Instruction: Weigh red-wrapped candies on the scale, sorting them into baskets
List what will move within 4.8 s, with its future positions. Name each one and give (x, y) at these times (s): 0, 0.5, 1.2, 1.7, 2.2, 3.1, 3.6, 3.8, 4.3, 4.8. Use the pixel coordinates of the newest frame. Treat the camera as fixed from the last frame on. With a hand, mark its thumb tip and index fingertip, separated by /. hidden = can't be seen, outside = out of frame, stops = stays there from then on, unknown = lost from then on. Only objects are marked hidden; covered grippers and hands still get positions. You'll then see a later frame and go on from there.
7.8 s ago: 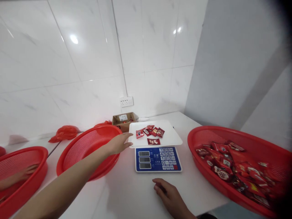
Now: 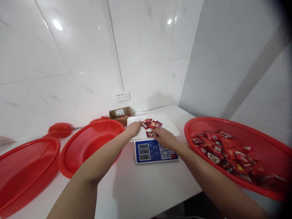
dark red candy packet with white picture: (151, 134) (152, 133) (151, 133) (155, 128) (161, 128) (162, 131) (161, 132) (161, 131) (153, 133) (153, 133)
bright red candy packet with black and white logo: (141, 126) (141, 126) (141, 126) (116, 146) (123, 141) (143, 129) stops
left hand: (143, 128)/(142, 125) (120, 137)/(121, 129) (113, 161)/(117, 151) (115, 147)/(119, 143) (115, 138)/(115, 142) (139, 172)/(142, 171) (142, 177)/(146, 175) (140, 177)/(144, 175) (139, 179)/(142, 176) (139, 182)/(142, 177)
right hand: (154, 136)/(151, 132) (158, 134)/(155, 130) (151, 134)/(150, 132) (155, 129)/(153, 126) (160, 129)/(158, 125) (162, 132)/(160, 129) (161, 133)/(159, 129) (161, 133)/(159, 129) (158, 127)/(158, 122) (144, 124)/(146, 118)

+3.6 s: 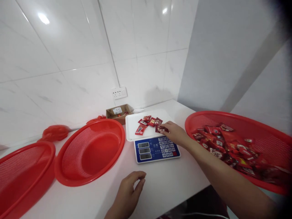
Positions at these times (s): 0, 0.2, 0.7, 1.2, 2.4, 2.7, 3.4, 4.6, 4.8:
dark red candy packet with white picture: (161, 129) (161, 129) (153, 131) (153, 131) (156, 129) stops
left hand: (143, 179)/(147, 176) (142, 179)/(145, 176) (141, 181)/(143, 177) (140, 184)/(143, 179) (141, 185)/(145, 180) (140, 187)/(144, 181) (141, 187)/(146, 181) stops
right hand: (161, 130)/(159, 126) (161, 130)/(159, 126) (157, 124)/(157, 119) (143, 121)/(144, 115) (155, 129)/(153, 125) (156, 130)/(153, 125) stops

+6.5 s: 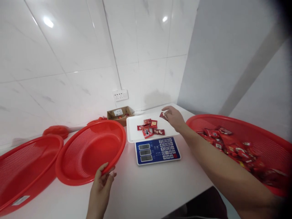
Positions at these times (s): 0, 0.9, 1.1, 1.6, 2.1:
dark red candy packet with white picture: (159, 131) (157, 132) (157, 131) (132, 130) (87, 168)
maroon candy packet: (164, 115) (127, 173) (119, 180) (122, 180) (115, 175)
left hand: (114, 171)/(108, 164) (129, 166)/(133, 166) (128, 173)/(128, 172) (128, 173)/(121, 160) (120, 169)/(108, 160)
right hand: (167, 115)/(162, 111) (156, 137)/(152, 131) (158, 133)/(154, 130) (140, 121)/(136, 119) (147, 135)/(144, 130)

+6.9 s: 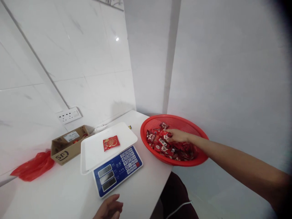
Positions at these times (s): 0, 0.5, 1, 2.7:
handful of red candy packets: (168, 135) (158, 125) (108, 142) (91, 150)
right hand: (167, 141)/(162, 135) (155, 129)/(154, 125) (108, 143)/(108, 140) (171, 142)/(168, 133)

